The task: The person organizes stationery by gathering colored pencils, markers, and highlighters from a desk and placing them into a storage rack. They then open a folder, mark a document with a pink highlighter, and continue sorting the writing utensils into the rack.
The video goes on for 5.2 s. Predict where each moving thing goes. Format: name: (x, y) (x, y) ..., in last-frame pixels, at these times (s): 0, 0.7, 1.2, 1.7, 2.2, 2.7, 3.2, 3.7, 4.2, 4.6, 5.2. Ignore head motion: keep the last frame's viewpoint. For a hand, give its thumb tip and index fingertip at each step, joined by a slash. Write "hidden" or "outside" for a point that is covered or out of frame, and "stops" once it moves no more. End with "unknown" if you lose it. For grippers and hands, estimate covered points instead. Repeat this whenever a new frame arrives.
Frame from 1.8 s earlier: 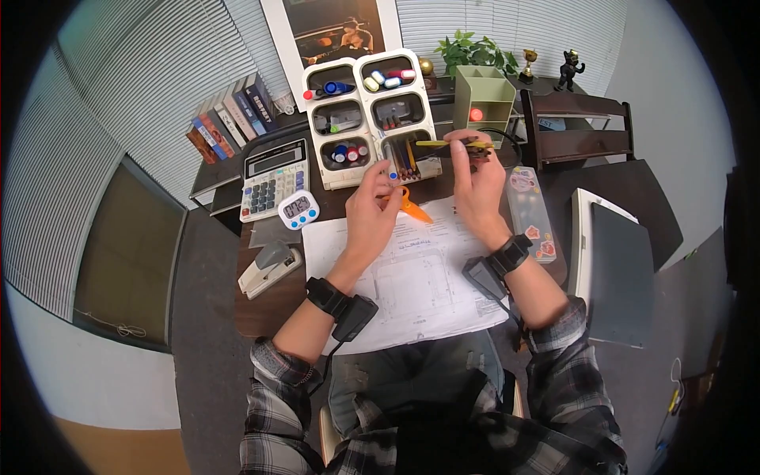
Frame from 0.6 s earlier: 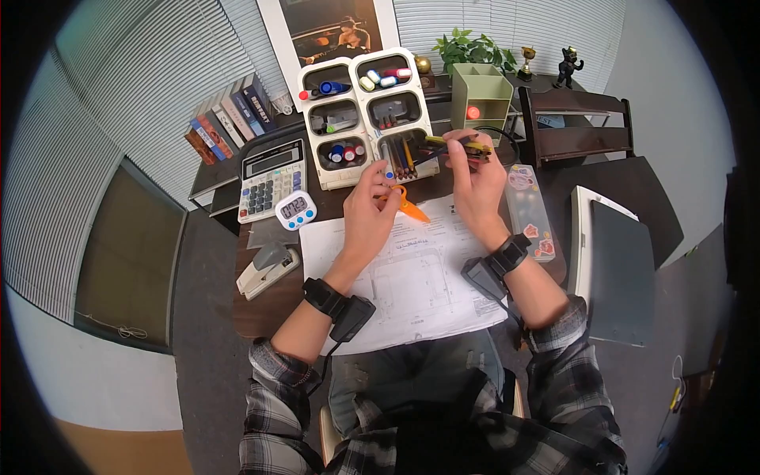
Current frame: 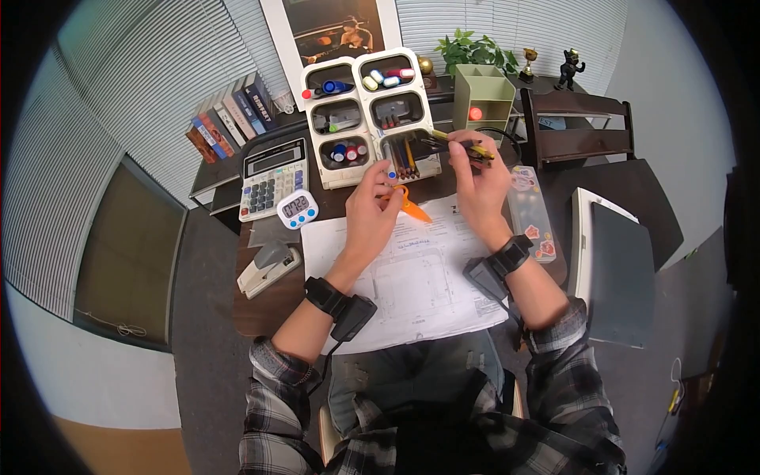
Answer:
bunch of dark colored pencils: (454, 147) (441, 157) (424, 162) (416, 159) stops
yellow pencil: (461, 144) (455, 158) (444, 172) (436, 181) (420, 179) (418, 179) (417, 183) (451, 177) (449, 166) (436, 159) (426, 159)
right hand: (452, 145)/(457, 138) (435, 155)/(440, 144) (423, 167)/(425, 152) (427, 174)/(423, 150) (424, 177)/(422, 152) (418, 178)/(421, 151) (418, 181)/(421, 151) (431, 156)/(426, 152) (434, 153)/(439, 153) (430, 157)/(432, 145) (422, 163)/(435, 141)

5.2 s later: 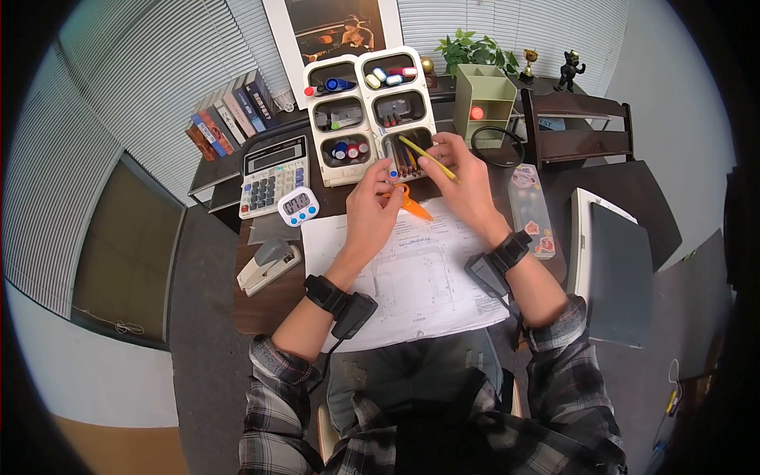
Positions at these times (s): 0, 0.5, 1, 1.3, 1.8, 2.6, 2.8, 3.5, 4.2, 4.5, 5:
right hand: (424, 161)/(437, 140) (428, 157)/(439, 139) (429, 157)/(434, 149) (435, 151)/(442, 136) (385, 103)/(391, 60) (373, 90)/(370, 65) (377, 89)/(368, 68) (381, 89)/(371, 74) (383, 85)/(375, 73) (390, 82)/(382, 68) (406, 72)/(403, 55)

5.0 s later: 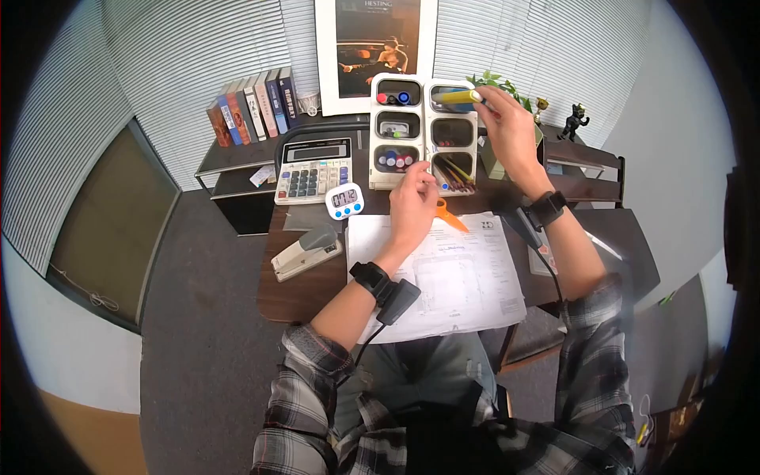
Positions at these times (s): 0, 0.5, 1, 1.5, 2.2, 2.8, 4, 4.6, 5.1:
yellow highlighter: (456, 97) (458, 106) (444, 111) (414, 151) (399, 198) (409, 213) (403, 222) (398, 212) (403, 215)
pink highlighter: hidden (457, 125) (447, 137) (424, 172) (409, 187) (418, 200) (409, 211) stops
blue highlighter: (451, 90) (453, 96) (443, 103) (417, 142) (401, 187) (412, 194) (429, 203) (436, 200) (442, 197)
blue highlighter: hidden (476, 150) (460, 159) (444, 192) (436, 223) (425, 251) (425, 241) (433, 230) (432, 213)
left hand: (433, 184)/(428, 165) (426, 173)/(419, 162) (423, 164)/(426, 167) (389, 160)/(432, 165) (397, 165)/(402, 171) (418, 174)/(419, 188) (405, 175)/(405, 181) (396, 163)/(396, 174) (399, 163)/(401, 175)
right hand: (480, 105)/(481, 91) (485, 115)/(487, 101) (473, 125)/(474, 108) (449, 170)/(447, 148) (423, 221)/(428, 200) (420, 211)/(423, 199) (433, 209)/(428, 203) (428, 214)/(425, 208) (435, 205)/(436, 192)

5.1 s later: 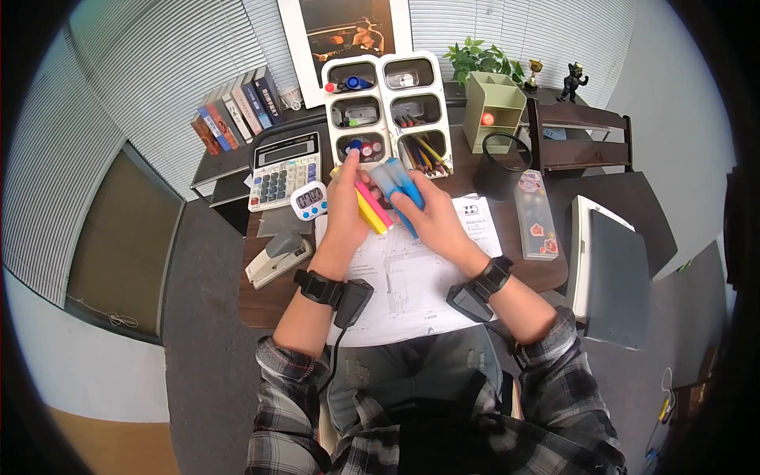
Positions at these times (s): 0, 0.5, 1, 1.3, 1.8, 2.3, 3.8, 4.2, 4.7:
blue highlighter: (407, 185) (414, 180) (407, 180) (398, 180) (409, 182) (410, 183) (412, 197) (429, 212) (437, 205)
blue highlighter: (397, 204) (403, 208) (398, 201) (390, 208) (392, 209) (392, 215) (385, 218) (391, 225) (395, 220)
left hand: (353, 155)/(358, 167) (389, 162)/(391, 165) (374, 161)/(380, 164) (371, 160)/(378, 162) (376, 163)/(378, 162) (388, 165)/(386, 162) (390, 168)/(380, 164) (413, 186)/(401, 178) (404, 173)/(394, 167)
right hand: (395, 196)/(399, 181) (403, 186)/(402, 187) (407, 184)/(402, 190) (403, 186)/(400, 197) (400, 188)/(404, 194) (404, 186)/(403, 190) (408, 189)/(397, 194) (425, 165)/(409, 208) (430, 172)/(420, 211)

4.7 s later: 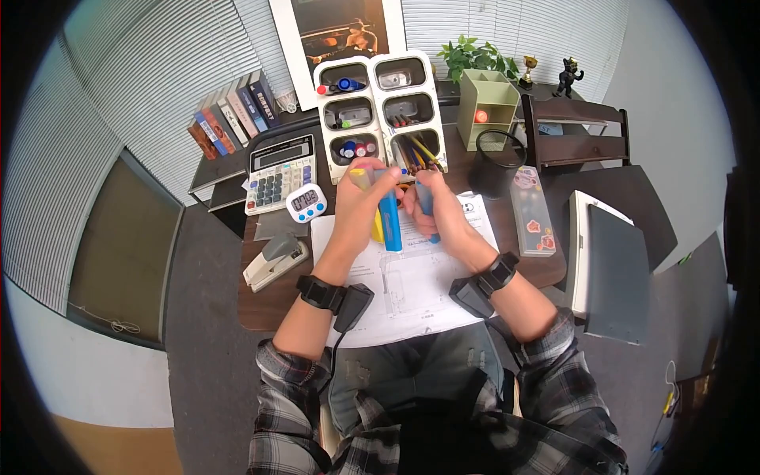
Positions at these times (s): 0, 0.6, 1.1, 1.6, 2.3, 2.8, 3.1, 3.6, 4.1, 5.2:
yellow highlighter: (374, 216) (361, 211) (363, 204) (374, 213) (373, 214) (367, 212) (371, 213) (375, 215) (375, 211) (345, 205)
pink highlighter: hidden hidden hidden (376, 175) (373, 173) (366, 171) (377, 175) (382, 202) (381, 201) (349, 191)
blue highlighter: (426, 204) (412, 203) (409, 213) (405, 225) stops
blue highlighter: (389, 220) (374, 205) (383, 218) (407, 202) (404, 195) (403, 206) (416, 212) (426, 208) (422, 220) (405, 219)
left hand: (397, 173)/(387, 167) (355, 155)/(359, 163) (387, 166)/(384, 165) (400, 172)/(397, 170) (392, 168)/(393, 173) (382, 164)/(382, 166) (396, 173)/(394, 167) (387, 164)/(393, 166) (362, 159)/(379, 159) (319, 156)/(326, 153)
right hand: (423, 171)/(414, 210) (392, 195)/(405, 209) (385, 209)/(398, 207) (404, 186)/(397, 199) (397, 186)/(393, 204) (404, 191)/(387, 187) (411, 172)/(397, 210) (423, 172)/(404, 205) (407, 172)/(401, 200) (384, 219)/(387, 209)

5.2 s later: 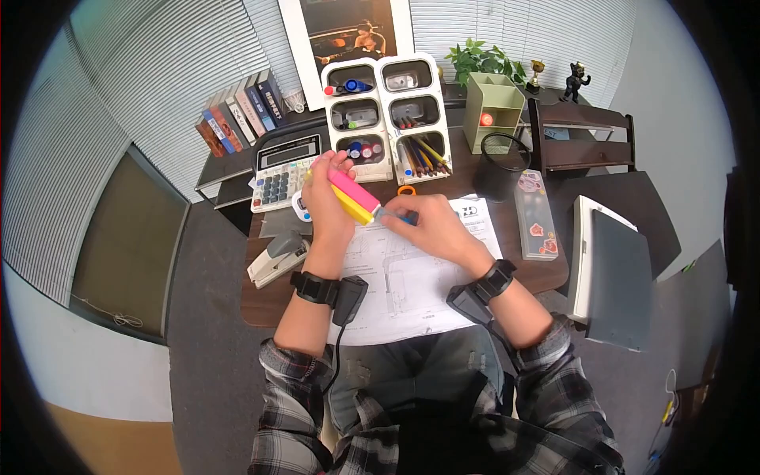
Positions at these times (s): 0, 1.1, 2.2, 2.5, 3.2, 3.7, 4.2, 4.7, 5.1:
yellow highlighter: (349, 204) (384, 221) (381, 220) (384, 222) (382, 215) (378, 207) (383, 204) stops
pink highlighter: (354, 191) (413, 212) (411, 207) (423, 215) (436, 208) (434, 208) (430, 208) hidden hidden
blue highlighter: (407, 220) (416, 245) stops
left hand: (324, 156)/(332, 153) (399, 172)/(417, 172) (389, 167)/(405, 168) (399, 173)/(405, 188) (389, 159)/(402, 175) (354, 161)/(378, 183) (370, 161)/(394, 169) (374, 164)/(385, 162) (362, 162)/(375, 161)
right hand: (387, 219)/(391, 209) (405, 184)/(400, 207) (409, 181)/(397, 201) (423, 165)/(405, 209) (429, 171)/(415, 210) (430, 177)/(418, 207) (425, 168)/(414, 197) (410, 186)/(407, 195) (407, 202)/(400, 205)

